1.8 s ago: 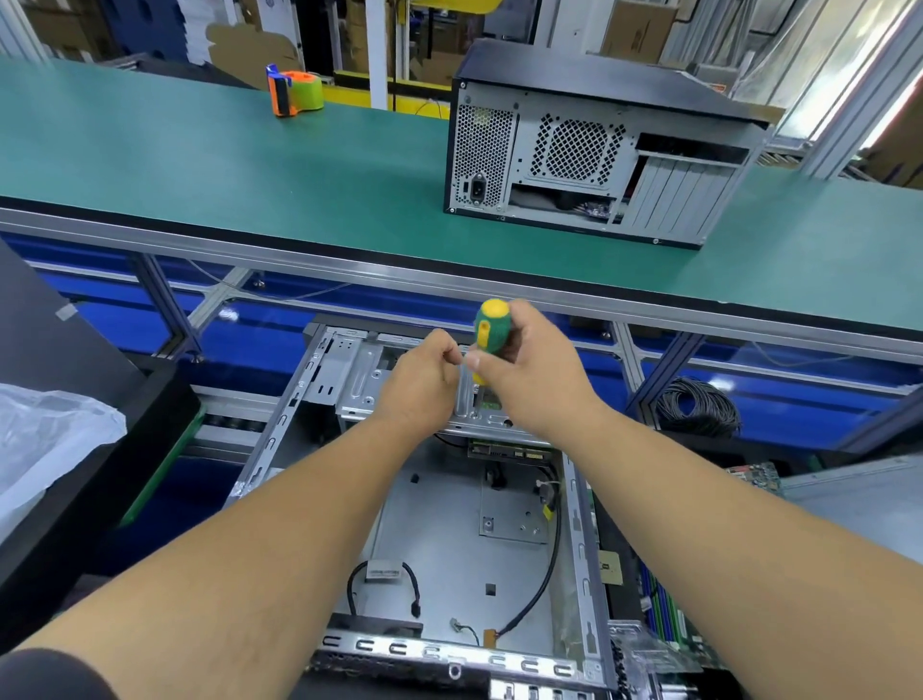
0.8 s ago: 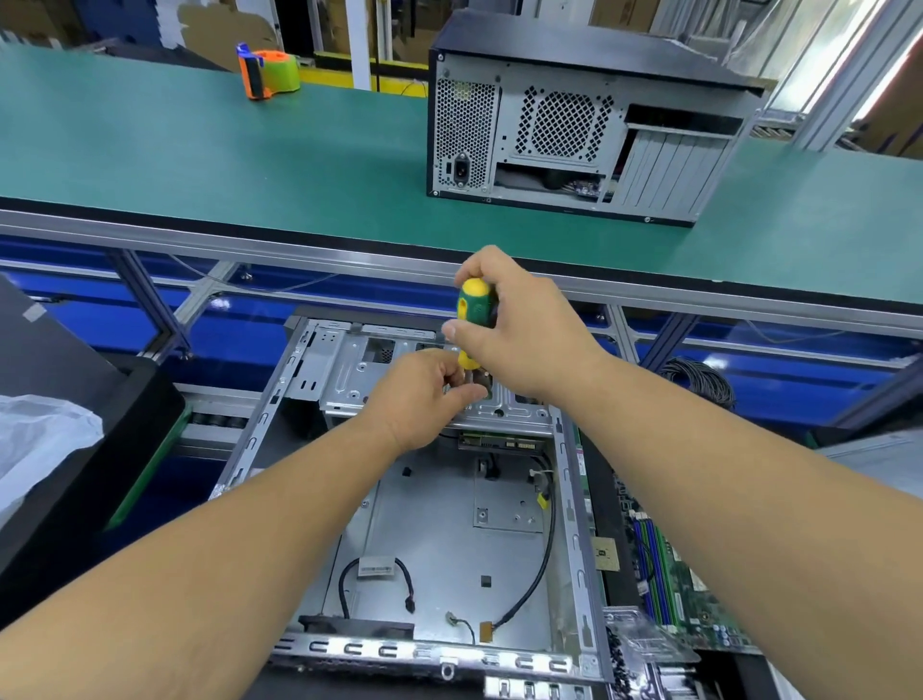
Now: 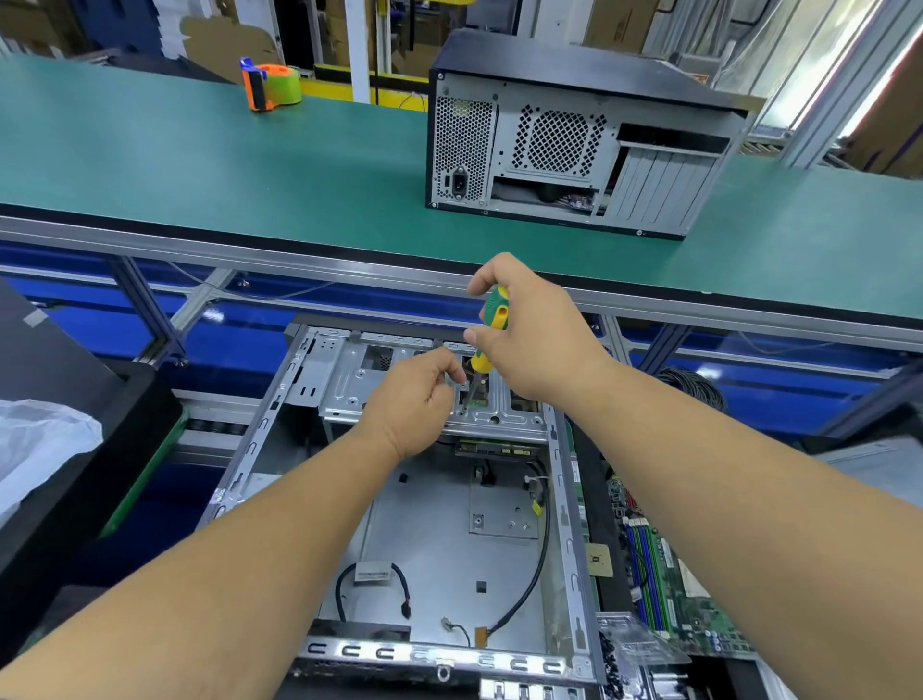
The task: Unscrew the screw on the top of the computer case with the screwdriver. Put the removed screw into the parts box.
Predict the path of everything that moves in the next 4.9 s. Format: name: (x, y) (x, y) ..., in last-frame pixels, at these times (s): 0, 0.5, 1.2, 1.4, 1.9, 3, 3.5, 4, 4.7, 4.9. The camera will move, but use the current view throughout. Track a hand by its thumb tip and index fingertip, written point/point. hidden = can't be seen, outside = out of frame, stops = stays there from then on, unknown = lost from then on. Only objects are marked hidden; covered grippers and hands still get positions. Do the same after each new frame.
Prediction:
green and yellow screwdriver: (487, 346) (503, 345) (599, 512) (649, 556) outside (698, 646) (706, 653) (791, 609) (533, 606) (536, 586)
small metal screws: hidden hidden (496, 529) (522, 579) hidden hidden hidden hidden hidden hidden
left hand: (437, 387)/(462, 384) (475, 398)/(454, 409) (501, 509)/(522, 496) (541, 557)/(565, 543) outside (608, 652)/(631, 658) (618, 660)/(624, 659) (609, 663)/(679, 690) (412, 517)/(428, 514) (445, 471)/(450, 476)
right hand: (465, 327)/(474, 292) (490, 315)/(503, 285) (647, 532)/(635, 531) (703, 593)/(670, 582) outside (659, 685)/(652, 663) (666, 692)/(660, 673) (739, 648)/(746, 627) (517, 630)/(494, 612) (515, 618)/(505, 606)

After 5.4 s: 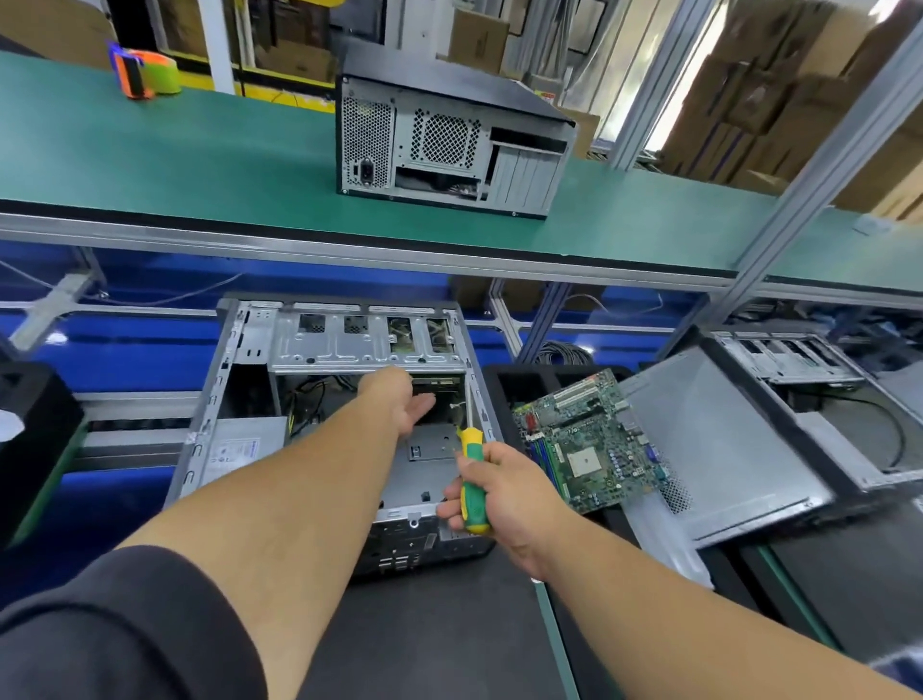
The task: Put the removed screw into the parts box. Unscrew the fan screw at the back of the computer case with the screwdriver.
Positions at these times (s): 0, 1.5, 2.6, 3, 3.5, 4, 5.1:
green and yellow screwdriver: (472, 446) (710, 404) (846, 610) (840, 596) (625, 444) (383, 482) (288, 671)
hard disk drive: (433, 382) (652, 406) (853, 586) (833, 585) (863, 594) hidden hidden
left hand: (408, 390)/(406, 382) (611, 359)/(630, 408) (825, 535)/(834, 566) (791, 527)/(770, 549) (620, 423)/(641, 438) (362, 492)/(384, 448) outside
right hand: (458, 460)/(457, 467) (665, 433)/(680, 425) (800, 607)/(822, 609) (814, 589)/(814, 596) (621, 457)/(605, 449) (378, 504)/(365, 463) (278, 616)/(279, 628)

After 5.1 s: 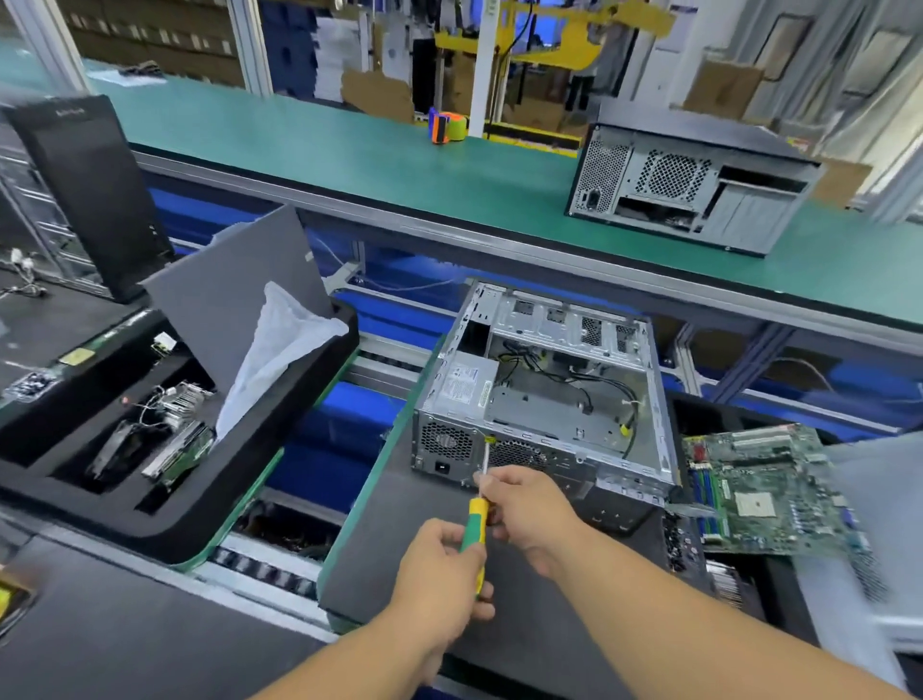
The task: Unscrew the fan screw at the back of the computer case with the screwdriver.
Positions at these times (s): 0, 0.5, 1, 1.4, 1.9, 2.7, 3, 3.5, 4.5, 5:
left hand: (472, 542)/(472, 538) (476, 530)/(471, 525) (480, 533)/(471, 525) (473, 526)/(489, 527) (475, 506)/(492, 535) (492, 489)/(482, 526) (473, 489)/(500, 531) (474, 481)/(496, 529) (477, 494)/(496, 538) (473, 488)/(482, 532)
right hand: (476, 478)/(474, 487) (479, 467)/(475, 474) (482, 469)/(474, 472) (484, 462)/(471, 465) (473, 459)/(474, 462) (475, 446)/(466, 466) (480, 449)/(465, 466) (481, 450)/(464, 464) (484, 456)/(468, 467) (475, 454)/(467, 466)

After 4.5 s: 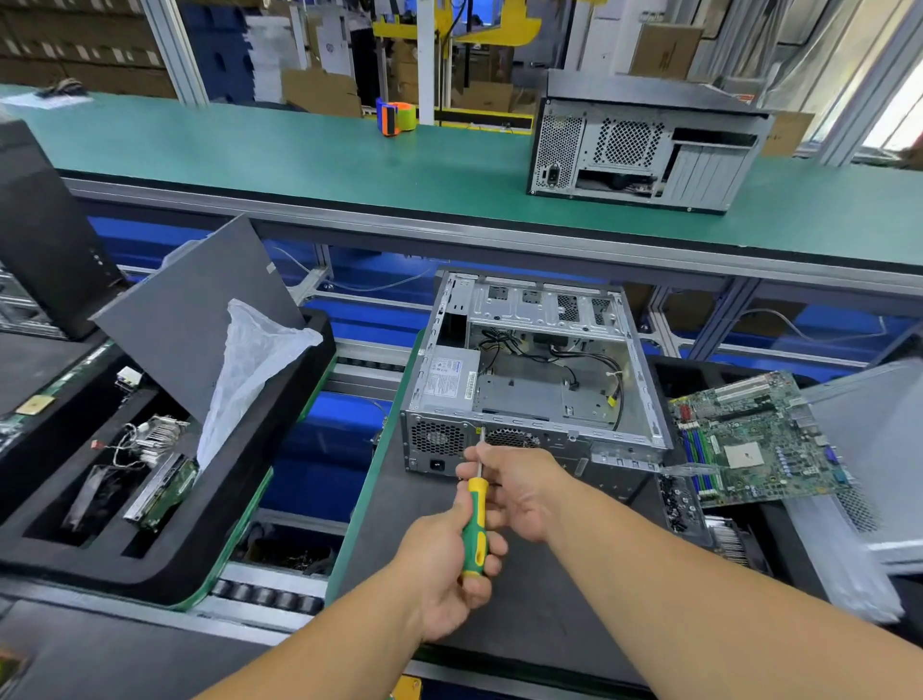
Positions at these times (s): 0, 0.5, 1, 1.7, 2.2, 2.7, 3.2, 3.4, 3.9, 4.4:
left hand: (476, 487)/(501, 528) (471, 482)/(486, 524) (483, 492)/(497, 527) (454, 492)/(487, 529) (500, 511)/(490, 522) (481, 496)/(492, 518) (463, 499)/(500, 529) (492, 504)/(489, 524) (467, 492)/(491, 526) (451, 496)/(493, 532)
right hand: (477, 447)/(463, 460) (468, 447)/(461, 460) (476, 441)/(461, 458) (479, 449)/(461, 457) (467, 446)/(473, 456) (466, 443)/(463, 456) (474, 440)/(461, 447) (464, 439)/(463, 446) (483, 443)/(459, 442) (478, 437)/(460, 437)

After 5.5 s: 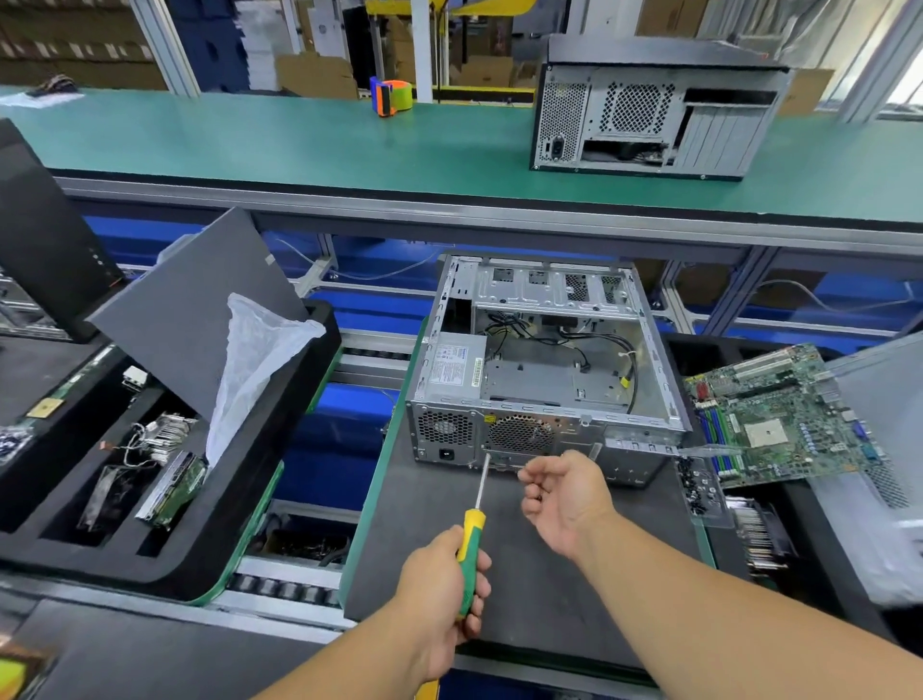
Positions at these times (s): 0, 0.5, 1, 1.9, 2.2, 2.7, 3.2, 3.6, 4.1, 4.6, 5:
left hand: (454, 532)/(488, 569) (484, 527)/(492, 542) (485, 527)/(484, 543) (480, 518)/(489, 542) (461, 523)/(502, 542) (478, 529)/(494, 543) (484, 526)/(499, 549) (492, 531)/(495, 551) (493, 536)/(492, 552) (500, 539)/(489, 555) (455, 525)/(494, 556)
right hand: (539, 480)/(524, 473) (483, 480)/(470, 481) (487, 481)/(472, 483) (487, 479)/(475, 482) (478, 472)/(482, 482) (475, 467)/(478, 484) (477, 470)/(471, 487) (482, 474)/(473, 483) (479, 468)/(477, 480) stops

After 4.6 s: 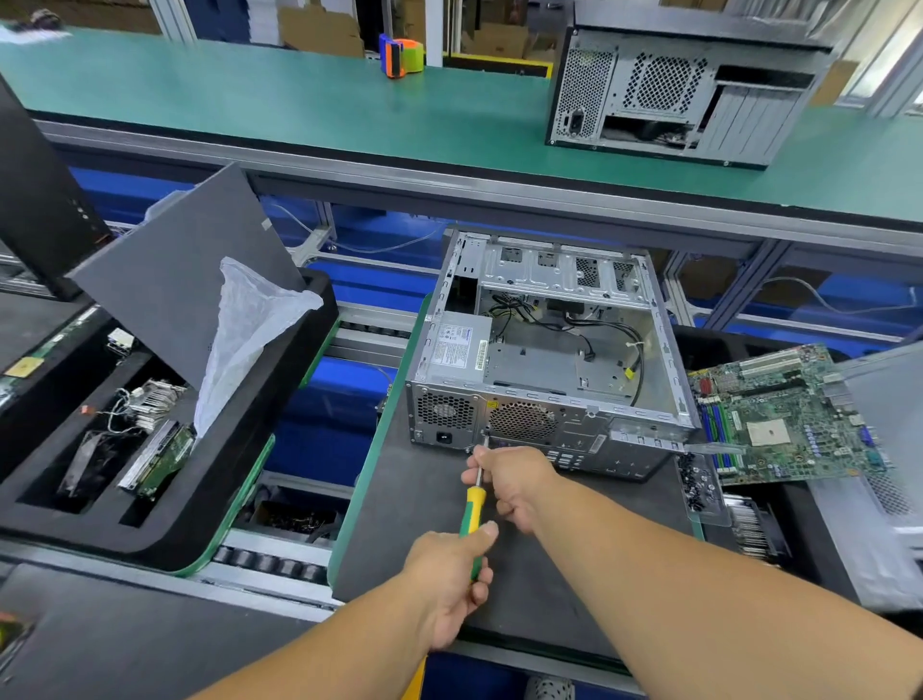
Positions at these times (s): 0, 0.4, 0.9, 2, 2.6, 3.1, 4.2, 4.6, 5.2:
green and yellow screwdriver: (475, 502) (474, 505) (474, 504) (475, 507) (473, 507) (489, 519) (537, 513) stops
left hand: (497, 527)/(484, 542) (451, 511)/(489, 543) (481, 528)/(480, 537) (479, 525)/(481, 534) (468, 520)/(477, 529) (477, 532)/(486, 540) (549, 554)/(532, 536) (565, 557)/(532, 537) (538, 531)/(543, 540)
right hand: (479, 448)/(470, 466) (480, 450)/(469, 465) (475, 447)/(475, 464) (469, 447)/(482, 462) (485, 442)/(478, 443) (548, 483)/(546, 479) (541, 467)/(524, 471) stops

